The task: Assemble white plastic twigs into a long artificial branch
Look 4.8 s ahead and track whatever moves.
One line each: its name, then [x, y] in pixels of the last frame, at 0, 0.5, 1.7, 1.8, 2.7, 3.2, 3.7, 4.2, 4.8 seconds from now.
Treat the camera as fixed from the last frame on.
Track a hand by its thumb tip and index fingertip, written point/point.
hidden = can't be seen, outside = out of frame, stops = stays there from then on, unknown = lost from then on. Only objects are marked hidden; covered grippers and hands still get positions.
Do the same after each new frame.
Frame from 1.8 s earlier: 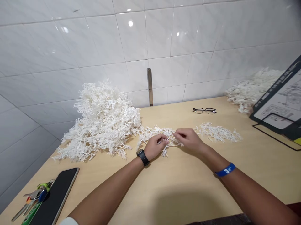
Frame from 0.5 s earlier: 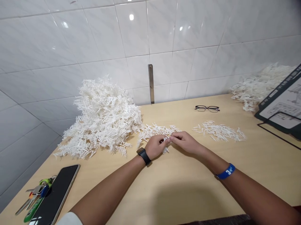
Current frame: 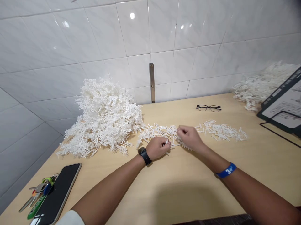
white plastic branch with twigs: [164, 135] [169, 137] [164, 134] [164, 135] [168, 138] [169, 138] [167, 136] [166, 137] [169, 138]
right hand: [180, 131]/[185, 136] [203, 114]/[204, 126] [172, 135]/[177, 141] [172, 136]/[178, 141] [181, 124]/[187, 132] [193, 123]/[203, 127] [169, 142]/[177, 147] [172, 142]/[178, 145] [195, 117]/[205, 125]

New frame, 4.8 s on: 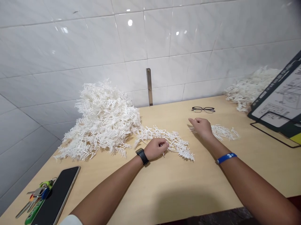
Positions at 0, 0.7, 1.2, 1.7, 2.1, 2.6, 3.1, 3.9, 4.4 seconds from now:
white plastic branch with twigs: [166, 139] [164, 139] [164, 139] [162, 137] [151, 131] [154, 129] [158, 127] [162, 127] [162, 128]
left hand: [169, 144]/[166, 152] [154, 129]/[157, 130] [144, 126]/[147, 135] [136, 118]/[140, 122] [113, 99]/[122, 107] [131, 104]/[138, 111] [143, 113]/[147, 113] [165, 130]/[162, 135] [166, 137]/[163, 142]
right hand: [191, 119]/[201, 126] [174, 133]/[172, 134] [177, 130]/[174, 128] [183, 124]/[181, 120] [172, 151]/[166, 137] [176, 128]/[178, 135] [174, 131]/[172, 134] [170, 136]/[166, 134] [167, 140]/[172, 146]

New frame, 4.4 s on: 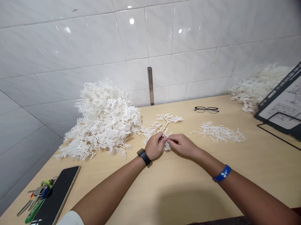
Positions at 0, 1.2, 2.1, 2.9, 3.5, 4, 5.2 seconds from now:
right hand: [168, 141]/[172, 147] [167, 142]/[174, 148] [167, 146]/[172, 150] [168, 146]/[174, 148] [165, 143]/[168, 148] [171, 131]/[171, 134] [163, 143]/[169, 146]

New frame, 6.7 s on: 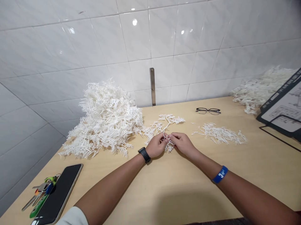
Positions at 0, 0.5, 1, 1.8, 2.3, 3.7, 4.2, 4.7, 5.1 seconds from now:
left hand: [169, 139]/[169, 141] [170, 144]/[171, 145] [170, 141]/[169, 142] [171, 141]/[167, 143] [171, 143]/[168, 146] [171, 142]/[170, 147] [169, 143]/[168, 148] [169, 143]/[166, 149] [172, 153]/[171, 156]
right hand: [168, 136]/[173, 144] [188, 123]/[188, 129] [182, 126]/[189, 134] [173, 140]/[171, 144] [171, 140]/[172, 146] [177, 132]/[180, 138] [171, 141]/[171, 145] [170, 138]/[173, 142] [183, 125]/[186, 129]

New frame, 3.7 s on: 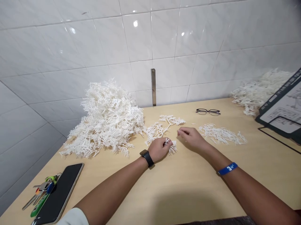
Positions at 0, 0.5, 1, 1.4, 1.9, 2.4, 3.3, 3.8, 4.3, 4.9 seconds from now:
left hand: [171, 142]/[171, 147] [170, 143]/[169, 148] [169, 143]/[167, 149] [173, 152]/[172, 156] [171, 143]/[171, 147] [170, 142]/[169, 147] [173, 152]/[172, 155] [171, 141]/[171, 143] [170, 138]/[168, 134] [171, 140]/[168, 131]
right hand: [178, 132]/[180, 138] [171, 141]/[172, 145] [170, 138]/[173, 142] [183, 126]/[186, 129] [194, 121]/[194, 122] [172, 137]/[172, 141] [186, 127]/[188, 132] [190, 123]/[187, 120] [171, 139]/[172, 144] [173, 136]/[173, 139]

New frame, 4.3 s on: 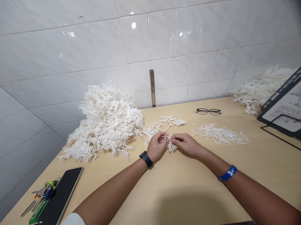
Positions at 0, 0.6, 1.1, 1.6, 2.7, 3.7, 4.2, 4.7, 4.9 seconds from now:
left hand: [170, 140]/[168, 135] [171, 142]/[168, 132] [170, 140]/[170, 140] [170, 140]/[169, 142] [171, 140]/[163, 148] [167, 142]/[164, 150] [169, 140]/[168, 143] stops
right hand: [172, 140]/[173, 146] [173, 137]/[173, 141] [170, 141]/[170, 141] [169, 142]/[174, 147] [170, 142]/[177, 151] [171, 143]/[178, 146] [172, 139]/[173, 144] [169, 141]/[175, 146] [169, 141]/[177, 146]

